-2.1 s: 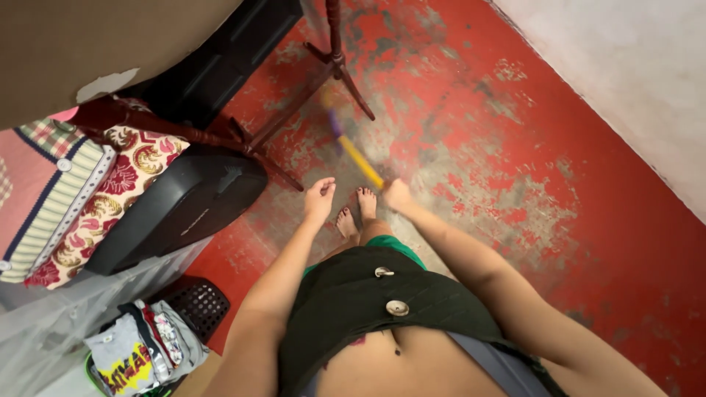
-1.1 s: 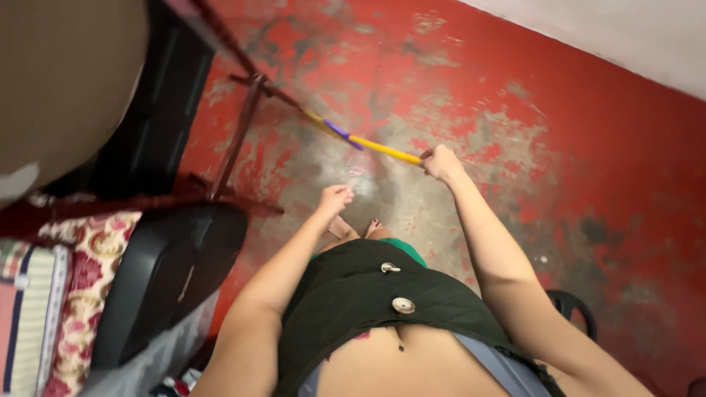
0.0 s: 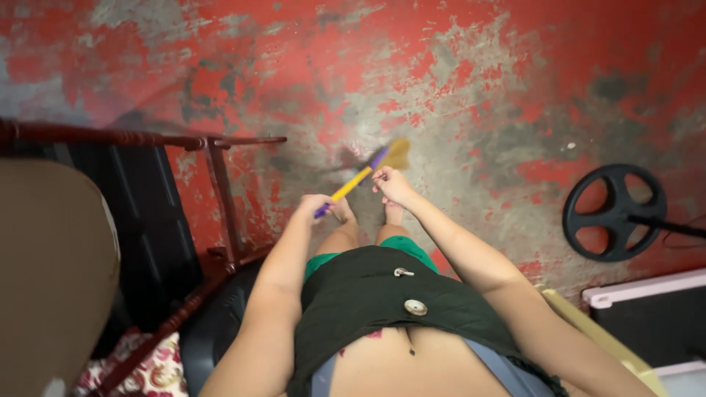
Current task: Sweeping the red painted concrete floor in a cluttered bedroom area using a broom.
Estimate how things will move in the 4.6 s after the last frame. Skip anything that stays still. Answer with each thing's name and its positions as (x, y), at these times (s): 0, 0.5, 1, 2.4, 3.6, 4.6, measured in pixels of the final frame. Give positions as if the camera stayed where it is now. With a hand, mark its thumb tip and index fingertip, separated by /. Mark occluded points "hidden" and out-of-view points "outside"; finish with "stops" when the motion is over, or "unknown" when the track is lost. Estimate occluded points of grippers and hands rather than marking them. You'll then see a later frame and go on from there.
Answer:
broom with yellow and purple handle: (361, 176) (279, 118) (335, 72) (221, 28) outside outside
left hand: (333, 201)/(333, 202) (263, 152)/(264, 154) (330, 147)/(326, 140) (238, 68)/(242, 72) outside/(329, 6) outside
right hand: (375, 178)/(375, 178) (344, 150)/(342, 148) (364, 126)/(361, 123) outside outside outside

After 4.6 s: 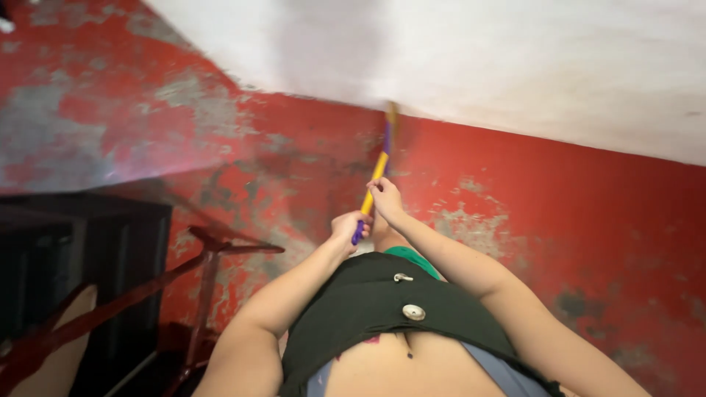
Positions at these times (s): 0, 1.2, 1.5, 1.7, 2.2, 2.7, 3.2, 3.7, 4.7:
broom with yellow and purple handle: (381, 165) (331, 125) (268, 141) (232, 155) (243, 103) (273, 116) (217, 156) (348, 191) (190, 148)
left hand: (365, 215)/(367, 214) (315, 151)/(320, 154) (264, 173)/(269, 171) (238, 182)/(243, 180) (264, 142)/(269, 138) (271, 166)/(271, 164) (303, 187)/(305, 184) (326, 223)/(321, 224) (254, 186)/(251, 187)
right hand: (372, 185)/(370, 184) (374, 131)/(371, 130) (317, 132)/(315, 132) (297, 137)/(296, 137) (260, 133)/(267, 143) (289, 118)/(293, 125) (252, 145)/(261, 148) (352, 165)/(354, 164) (164, 98)/(164, 93)

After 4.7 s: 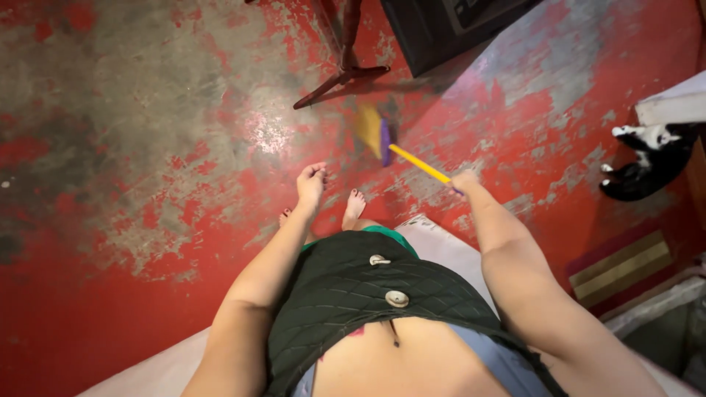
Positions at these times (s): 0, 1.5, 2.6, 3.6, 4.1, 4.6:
broom with yellow and purple handle: (405, 154) (342, 138) (360, 122) (443, 97) (379, 16) outside
left hand: (323, 169)/(325, 165) (300, 186)/(301, 181) (335, 151)/(337, 147) (367, 134)/(369, 130) (333, 103)/(335, 97) (329, 84)/(332, 79)
right hand: (447, 183)/(449, 187) (389, 138)/(391, 143) (401, 153)/(400, 160) (473, 143)/(472, 143) (401, 85)/(399, 85) (353, 37)/(354, 41)

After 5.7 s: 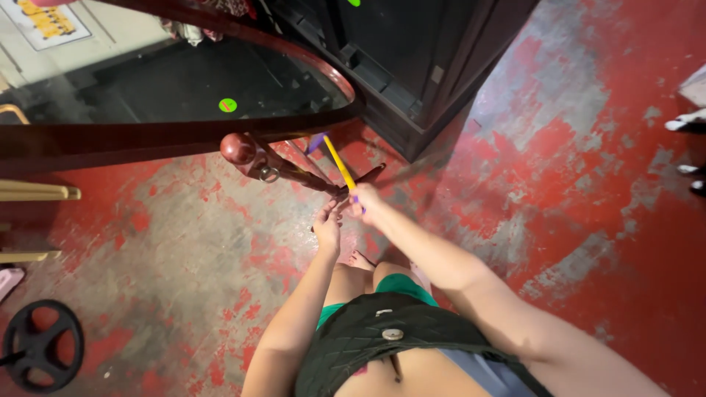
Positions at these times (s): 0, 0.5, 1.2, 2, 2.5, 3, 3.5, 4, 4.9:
broom with yellow and purple handle: (334, 156) (330, 147) (374, 184) (392, 243) (366, 245) (377, 232) (408, 244) (447, 239) (477, 236)
left hand: (335, 210)/(335, 202) (330, 211)/(332, 203) (356, 240)/(357, 235) (373, 279)/(372, 270) (360, 293)/(359, 286) (352, 296)/(353, 288) (367, 293)/(369, 286) (383, 280)/(385, 273) (400, 266)/(401, 259)
right hand: (351, 192)/(352, 192) (356, 168)/(356, 171) (399, 213)/(393, 215) (433, 296)/(432, 304) (415, 269)/(418, 273) (428, 262)/(429, 266) (458, 280)/(457, 285) (471, 297)/(473, 298) (536, 258)/(548, 257)

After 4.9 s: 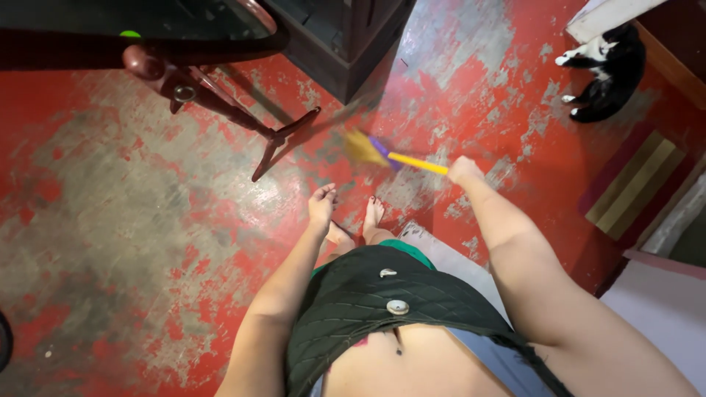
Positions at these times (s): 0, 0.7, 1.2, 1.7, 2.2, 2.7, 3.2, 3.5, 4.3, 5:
broom with yellow and purple handle: (400, 159) (387, 160) (415, 121) (412, 116) (393, 159) (425, 100) (396, 124) (376, 200) (309, 295) (368, 189)
left hand: (333, 190)/(333, 185) (358, 159)/(359, 154) (355, 161)/(355, 156) (360, 160)/(360, 155) (353, 164)/(354, 160) (361, 158)/(363, 154) (381, 169)/(383, 180) (363, 227)/(364, 237) (295, 284)/(294, 283) (340, 172)/(338, 173)
right hand: (448, 171)/(457, 170) (445, 169)/(443, 164) (461, 131)/(469, 130) (469, 129)/(469, 127) (448, 153)/(452, 152) (455, 141)/(457, 145) (389, 188)/(391, 181) (353, 240)/(359, 238) (329, 335)/(333, 330) (360, 280)/(366, 277)

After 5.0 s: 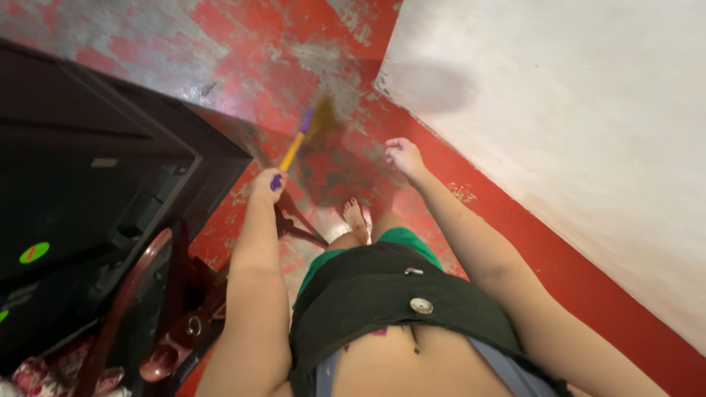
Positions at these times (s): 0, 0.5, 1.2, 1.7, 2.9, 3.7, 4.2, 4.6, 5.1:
broom with yellow and purple handle: (299, 140) (303, 118) (308, 83) (207, 76) (212, 23) outside outside outside outside
left hand: (281, 170)/(282, 172) (306, 172)/(310, 173) (291, 116)/(293, 117) (220, 116)/(221, 117) (228, 59)/(227, 61) outside outside outside outside
right hand: (389, 150)/(388, 143) (359, 149)/(356, 142) (351, 103)/(349, 98) (292, 69)/(290, 66) (294, 44)/(293, 42) outside outside outside outside

